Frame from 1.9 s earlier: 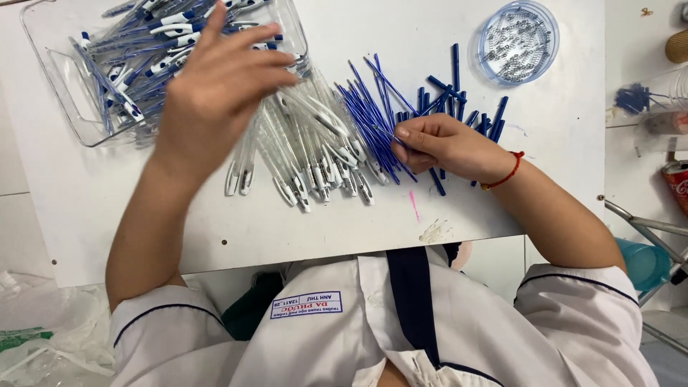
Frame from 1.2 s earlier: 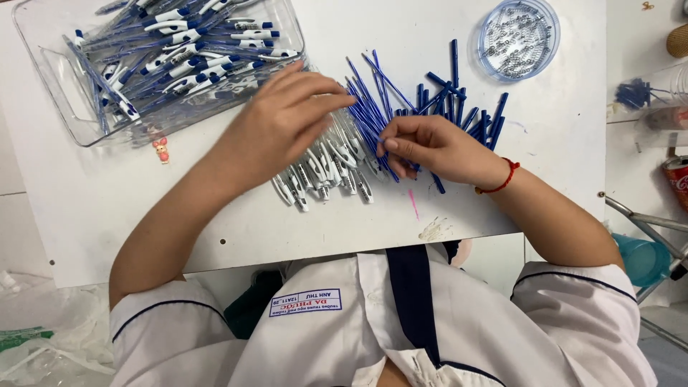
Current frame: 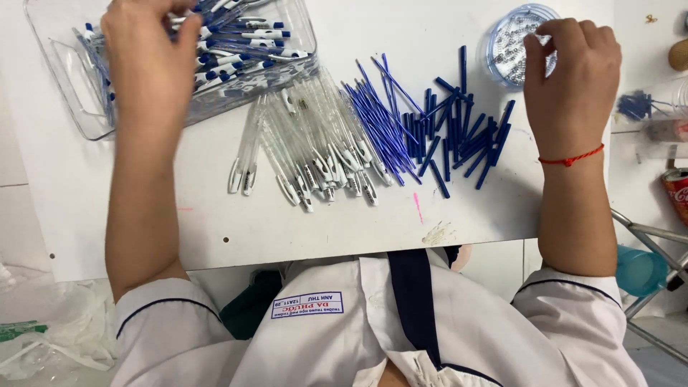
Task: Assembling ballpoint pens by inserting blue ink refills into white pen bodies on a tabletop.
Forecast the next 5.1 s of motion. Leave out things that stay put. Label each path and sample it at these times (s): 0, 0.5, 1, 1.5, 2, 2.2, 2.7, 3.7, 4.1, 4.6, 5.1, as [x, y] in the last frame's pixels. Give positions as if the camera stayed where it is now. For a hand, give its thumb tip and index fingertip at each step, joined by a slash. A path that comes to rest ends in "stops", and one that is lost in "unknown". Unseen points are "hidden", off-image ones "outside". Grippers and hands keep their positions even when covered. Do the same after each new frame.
clear pen with white clip: hidden [193, 11] [359, 139] [359, 127] [335, 101] [354, 117] [340, 111] hidden hidden hidden hidden
clear pen with white clip: hidden hidden hidden hidden hidden hidden hidden hidden hidden [170, 35] [322, 96]
dark blue plastic tube: hidden hidden hidden [414, 130] [472, 104] hidden hidden hidden hidden hidden hidden
blue ink refill: hidden hidden hidden hidden hidden hidden [391, 148] [411, 130] hidden hidden hidden
left hand: [196, 21]/[199, 12] [214, 22]/[199, 10] [373, 144]/[375, 139] [368, 129]/[366, 121] [348, 104]/[338, 98] [363, 127]/[366, 99] [365, 130]/[377, 133] [401, 168]/[389, 167] [388, 137]/[375, 132] [195, 43]/[180, 24] [319, 95]/[315, 77]
right hand: [534, 38]/[535, 40] [497, 53]/[493, 53] [406, 137]/[408, 138] [421, 117]/[435, 158] [472, 110]/[508, 121] [463, 94]/[477, 100] [400, 136]/[377, 169] [425, 110]/[421, 94] [516, 45]/[521, 21] [560, 25]/[463, 41] [440, 107]/[409, 83]

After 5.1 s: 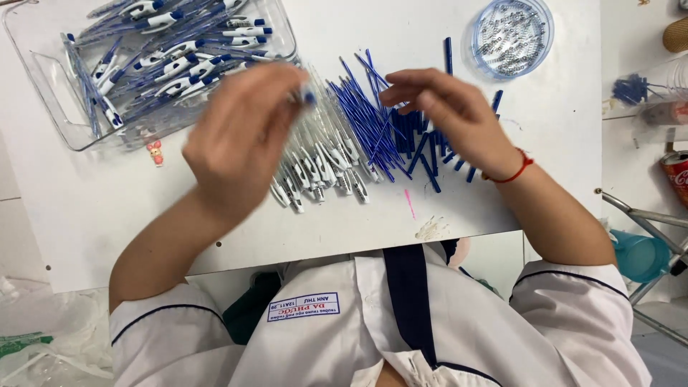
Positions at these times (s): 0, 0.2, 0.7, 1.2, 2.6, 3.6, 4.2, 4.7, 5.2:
clear pen with white clip: [300, 95] [348, 150] [355, 121] [373, 147] [355, 122] [358, 129] [352, 132] [335, 125] [348, 121]
dark blue plastic tube: hidden hidden hidden hidden hidden [410, 111] [409, 122] [438, 107] hidden
left hand: [297, 94]/[290, 76] [352, 157]/[348, 134] [372, 138]/[373, 125] [375, 155]/[385, 143] [356, 135]/[355, 110] [358, 138]/[356, 114] [349, 132]/[355, 141] [333, 124]/[335, 146] [354, 128]/[349, 111]
right hand: [421, 100]/[391, 78] [384, 157]/[369, 107] [370, 157]/[364, 142] [421, 120]/[420, 116] [425, 100]/[426, 106] [428, 107]/[434, 107] [426, 113]/[426, 123] [458, 98]/[474, 112] [424, 103]/[400, 91]

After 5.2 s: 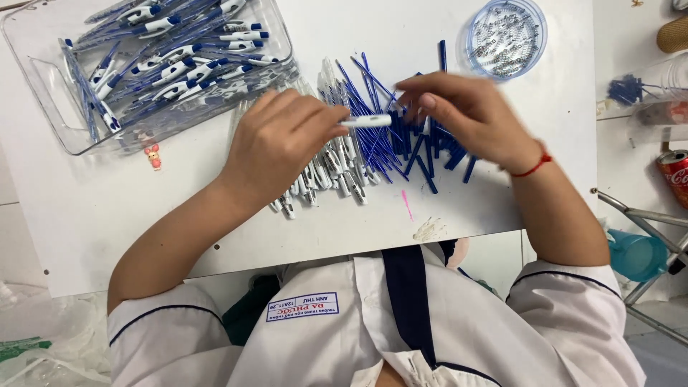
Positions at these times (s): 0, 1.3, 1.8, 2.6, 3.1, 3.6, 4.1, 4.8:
clear pen with white clip: hidden hidden hidden hidden [176, 40] [361, 141] [348, 119] [353, 130]
left hand: [350, 130]/[345, 113] [337, 153]/[355, 123] [329, 122]/[332, 104] [182, 52]/[179, 34] [176, 38]/[177, 32] [374, 148]/[369, 132] [327, 127]/[336, 110] [330, 131]/[339, 123]
right hand: [420, 104]/[396, 93] [368, 142]/[375, 173] [375, 135]/[365, 101] [504, 29]/[508, 7] [465, 38]/[461, 23] [388, 130]/[366, 120] [396, 109]/[388, 100] [398, 123]/[398, 122]

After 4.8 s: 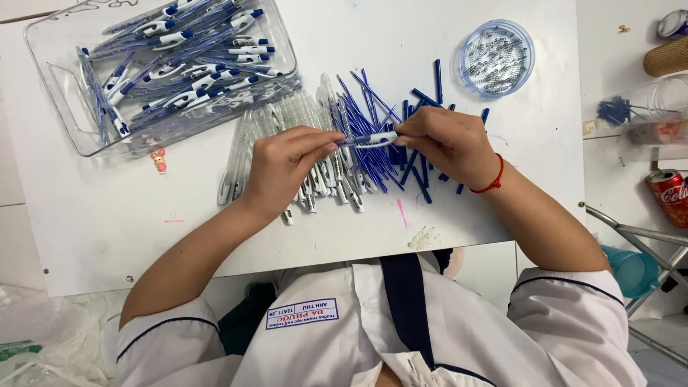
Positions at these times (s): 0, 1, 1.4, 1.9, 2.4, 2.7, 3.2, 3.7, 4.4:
clear pen with white clip: [355, 142] [350, 128] [354, 136] [330, 115] [327, 112] [334, 121] [297, 122] hidden hidden
dark blue plastic tube: hidden [407, 118] [406, 129] [444, 105] hidden hidden hidden hidden hidden
blue ink refill: hidden hidden hidden [379, 108] [377, 105] [380, 120] [412, 74] [374, 139] [370, 157]
left hand: [333, 142]/[342, 135] [330, 137]/[337, 130] [332, 141]/[341, 140] [316, 127]/[315, 114] [313, 122]/[313, 111] [319, 127]/[325, 120] [290, 123]/[307, 123] [339, 138]/[343, 125] [362, 160]/[352, 147]
right hand: [397, 136]/[398, 135] [420, 97]/[437, 138] [404, 112]/[426, 155] [457, 93]/[497, 124] [465, 100]/[517, 115] [397, 120]/[397, 109] [423, 88]/[410, 92] [382, 139]/[378, 136] [376, 158]/[363, 150]

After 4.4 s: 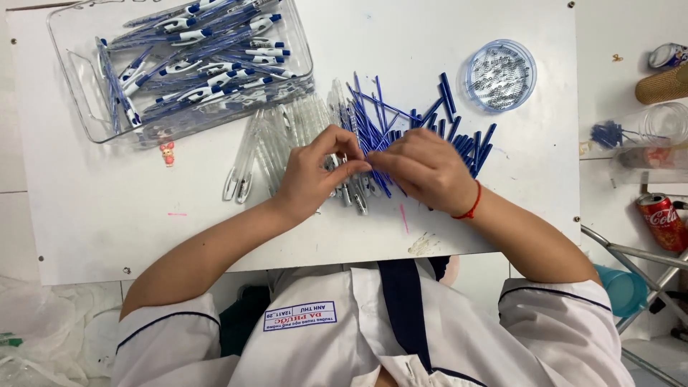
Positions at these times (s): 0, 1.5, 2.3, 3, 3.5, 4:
clear pen with white clip: hidden [356, 147] [347, 133] [350, 144] [336, 134] [327, 118]
left hand: [369, 164]/[360, 151] [354, 149]/[361, 139] [347, 134]/[349, 126] [349, 140]/[350, 139] [335, 127]/[334, 129] [334, 125]/[329, 112]
right hand: [382, 163]/[371, 155] [403, 144]/[390, 135] [415, 115]/[431, 154] [401, 129]/[428, 169] [427, 110]/[445, 148] [451, 108]/[493, 134]

